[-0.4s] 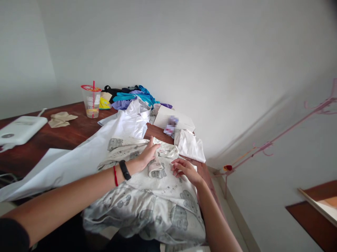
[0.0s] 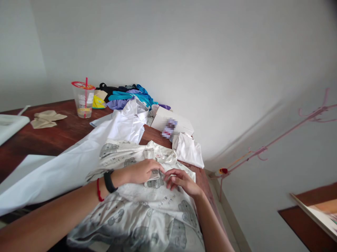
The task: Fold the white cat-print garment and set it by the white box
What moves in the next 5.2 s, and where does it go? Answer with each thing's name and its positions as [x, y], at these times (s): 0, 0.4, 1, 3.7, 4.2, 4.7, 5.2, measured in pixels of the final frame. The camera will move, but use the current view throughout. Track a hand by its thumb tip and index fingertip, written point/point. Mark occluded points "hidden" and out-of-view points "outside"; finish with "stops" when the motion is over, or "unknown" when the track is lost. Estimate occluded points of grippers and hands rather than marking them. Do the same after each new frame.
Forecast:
white cat-print garment: [143, 196] [143, 197] [142, 196] [144, 203] stops
left hand: [153, 172]/[166, 175] [149, 169]/[158, 172] [153, 165]/[155, 168] [163, 202]/[169, 183] stops
right hand: [171, 179]/[166, 176] [171, 180]/[165, 177] [179, 175]/[172, 171] [182, 162]/[180, 162] [180, 163]/[180, 160] [177, 165]/[177, 163] [177, 165]/[177, 163]

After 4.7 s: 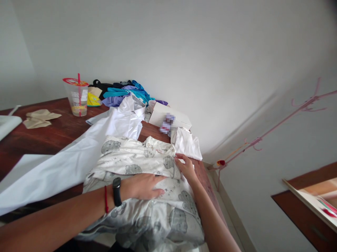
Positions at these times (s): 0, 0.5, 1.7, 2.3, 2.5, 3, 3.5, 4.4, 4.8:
white cat-print garment: [145, 196] [145, 196] [150, 192] [151, 191] [151, 190] [151, 191] [149, 193] [152, 194] [153, 196]
left hand: [163, 193]/[168, 177] [163, 192]/[166, 177] [169, 200]/[181, 183] [169, 205]/[177, 190] [168, 207]/[175, 191] [138, 185]/[134, 175] [121, 189]/[119, 178] [114, 208]/[121, 192] [127, 210]/[138, 196]
right hand: [176, 158]/[176, 156] [176, 158]/[176, 157] [174, 158]/[170, 158] [180, 159]/[179, 162] [181, 158]/[180, 159] [184, 155]/[183, 156] [178, 160]/[178, 159] [179, 174]/[176, 164] [181, 175]/[179, 166]

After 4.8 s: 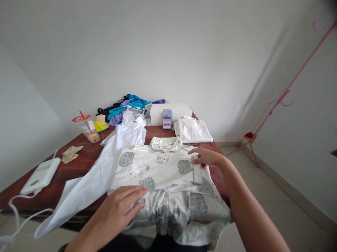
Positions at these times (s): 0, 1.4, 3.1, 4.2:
white cat-print garment: [166, 188] [165, 184] [140, 174] [136, 181]
right hand: [191, 163]/[188, 155] [192, 157]/[195, 155] [175, 135]/[177, 129] [192, 202]/[191, 195]

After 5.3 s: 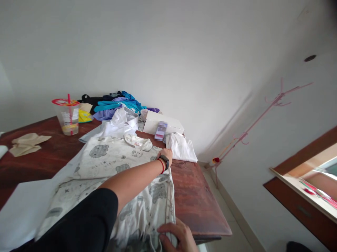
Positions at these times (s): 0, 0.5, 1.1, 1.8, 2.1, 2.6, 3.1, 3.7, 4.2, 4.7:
white cat-print garment: [124, 193] [126, 195] [115, 198] [114, 192] [110, 192] [111, 199] [122, 192] [114, 187] [129, 193] [131, 195]
left hand: [175, 160]/[173, 155] [172, 158]/[170, 153] [155, 143]/[153, 144] [134, 141]/[135, 139] [134, 145]/[133, 140] [130, 150]/[136, 141] [150, 168]/[148, 170] [134, 241]/[146, 204] [132, 230]/[145, 217] [102, 179]/[96, 166]
right hand: [160, 237]/[158, 234] [164, 237]/[161, 232] outside unknown

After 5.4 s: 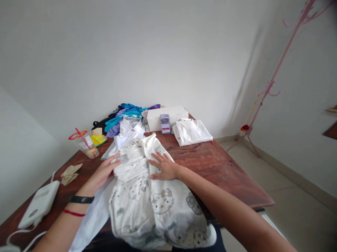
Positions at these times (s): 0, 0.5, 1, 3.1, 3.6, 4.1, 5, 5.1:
white cat-print garment: [152, 190] [158, 194] [162, 196] [167, 187] [167, 188] [168, 186] [171, 186] [172, 186]
left hand: [124, 160]/[122, 154] [151, 144]/[148, 134] [153, 143]/[148, 139] [156, 137]/[153, 133] [153, 140]/[154, 138] [151, 137]/[148, 139] [154, 140]/[152, 140] [154, 141]/[152, 142]
right hand: [150, 180]/[148, 160] [152, 168]/[149, 160] [155, 158]/[160, 149] [158, 161]/[152, 144] [157, 161]/[154, 142] [156, 158]/[159, 141] [159, 158]/[162, 149] [160, 158]/[161, 149]

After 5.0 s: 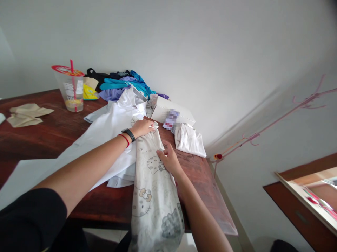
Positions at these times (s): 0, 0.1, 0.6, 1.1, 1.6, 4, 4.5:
white cat-print garment: [155, 183] [155, 184] [155, 184] [155, 184] [154, 186] [170, 213] [159, 216]
left hand: [157, 129]/[153, 128] [155, 129]/[151, 129] [154, 132]/[153, 128] [154, 131]/[157, 123] [170, 143]/[172, 140] [143, 234]/[172, 241] outside/[169, 232]
right hand: [158, 151]/[162, 142] [158, 151]/[161, 143] [158, 150]/[161, 143] [160, 150]/[158, 147] [162, 150]/[160, 149] unknown

